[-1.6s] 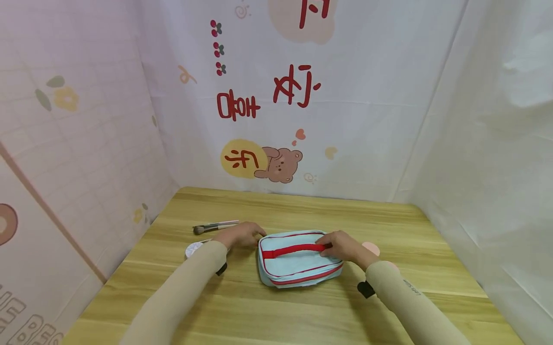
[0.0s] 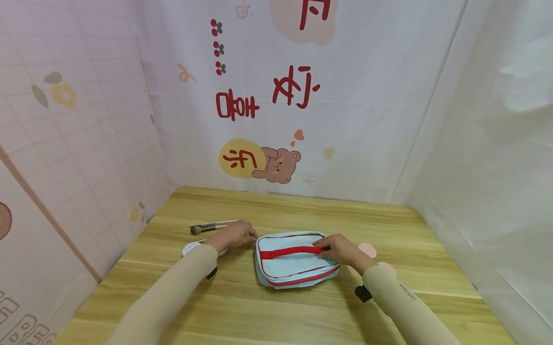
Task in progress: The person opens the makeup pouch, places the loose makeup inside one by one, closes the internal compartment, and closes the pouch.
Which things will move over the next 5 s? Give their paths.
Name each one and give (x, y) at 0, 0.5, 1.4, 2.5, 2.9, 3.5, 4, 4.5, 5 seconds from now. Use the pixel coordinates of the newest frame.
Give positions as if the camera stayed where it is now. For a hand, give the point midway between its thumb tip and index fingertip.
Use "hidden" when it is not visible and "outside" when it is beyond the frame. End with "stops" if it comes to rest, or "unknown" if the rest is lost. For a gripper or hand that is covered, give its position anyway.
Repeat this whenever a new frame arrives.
light blue makeup pouch with red trim: (297, 260) (297, 260) (296, 260) (296, 262) (296, 263) (297, 262) (298, 264) (293, 247) (292, 246)
left hand: (256, 242) (254, 242) (252, 247) (251, 259) (252, 263) (257, 276) (262, 283) (253, 246) (250, 244)

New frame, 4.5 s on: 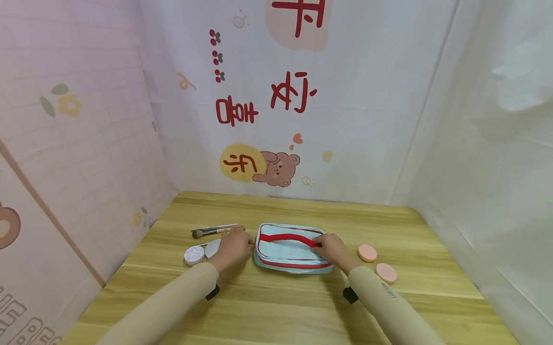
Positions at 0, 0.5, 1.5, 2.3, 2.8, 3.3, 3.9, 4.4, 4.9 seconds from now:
left hand: (254, 248) (251, 247) (251, 253) (255, 266) (262, 271) (274, 274) (292, 273) (278, 245) (280, 246)

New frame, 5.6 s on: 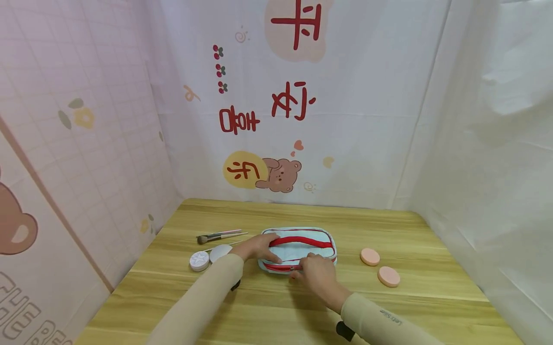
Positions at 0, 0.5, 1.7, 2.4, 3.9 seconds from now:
right hand: (298, 277) (300, 276) (319, 276) (343, 271) (338, 246)

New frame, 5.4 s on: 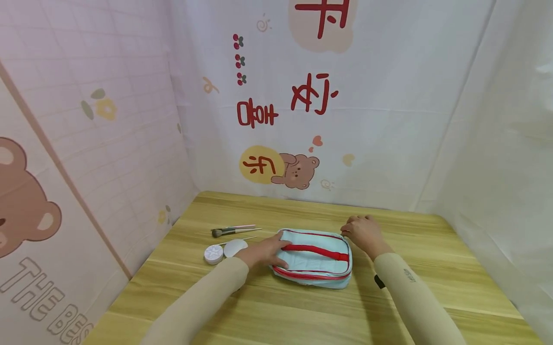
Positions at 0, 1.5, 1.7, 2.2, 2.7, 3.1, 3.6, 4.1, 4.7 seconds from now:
left hand: (291, 257) (281, 253) (278, 257) (280, 258) (282, 253) (280, 242) (282, 230) (282, 223) (284, 221)
right hand: (344, 236) (344, 260) (344, 269) (345, 264) (349, 255) (349, 245) (345, 241) (347, 230) (350, 223)

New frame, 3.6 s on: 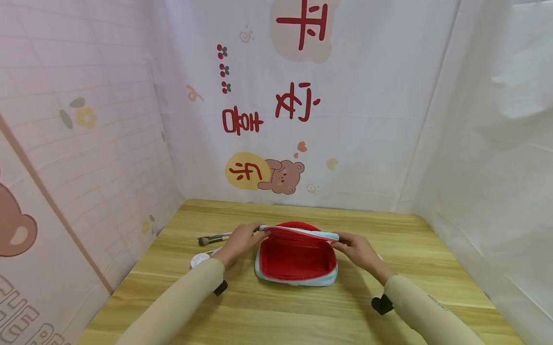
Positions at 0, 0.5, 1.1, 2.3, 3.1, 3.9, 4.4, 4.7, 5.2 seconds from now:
left hand: (269, 235) (270, 228) (271, 225) (275, 241) (275, 256) (272, 246) (249, 233) (233, 226) (216, 230)
right hand: (331, 242) (332, 231) (335, 225) (333, 238) (326, 254) stops

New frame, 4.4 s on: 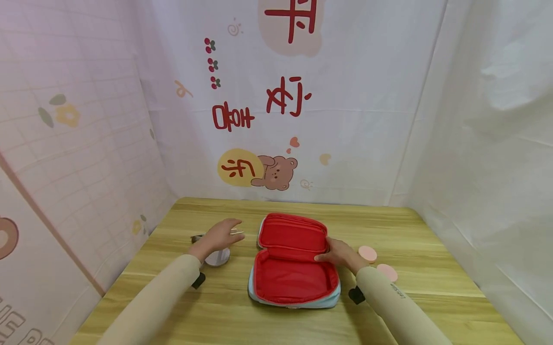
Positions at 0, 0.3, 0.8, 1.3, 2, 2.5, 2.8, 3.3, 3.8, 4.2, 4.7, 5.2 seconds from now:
thin white makeup brush: (218, 245) (218, 245) (218, 245) (218, 245) (218, 245) (219, 245) (222, 246) (224, 237) (223, 231) (232, 227) (240, 227) (251, 228)
left hand: (242, 230) (225, 224) (209, 228) (209, 238) (213, 247) (213, 251) (214, 250) (213, 245) (219, 235) (228, 232) (236, 230) (244, 231)
right hand: (320, 249) (320, 249) (321, 249) (320, 249) (321, 249) (321, 249) (321, 249) (321, 249) (323, 237) (327, 235) (329, 224) (322, 212)

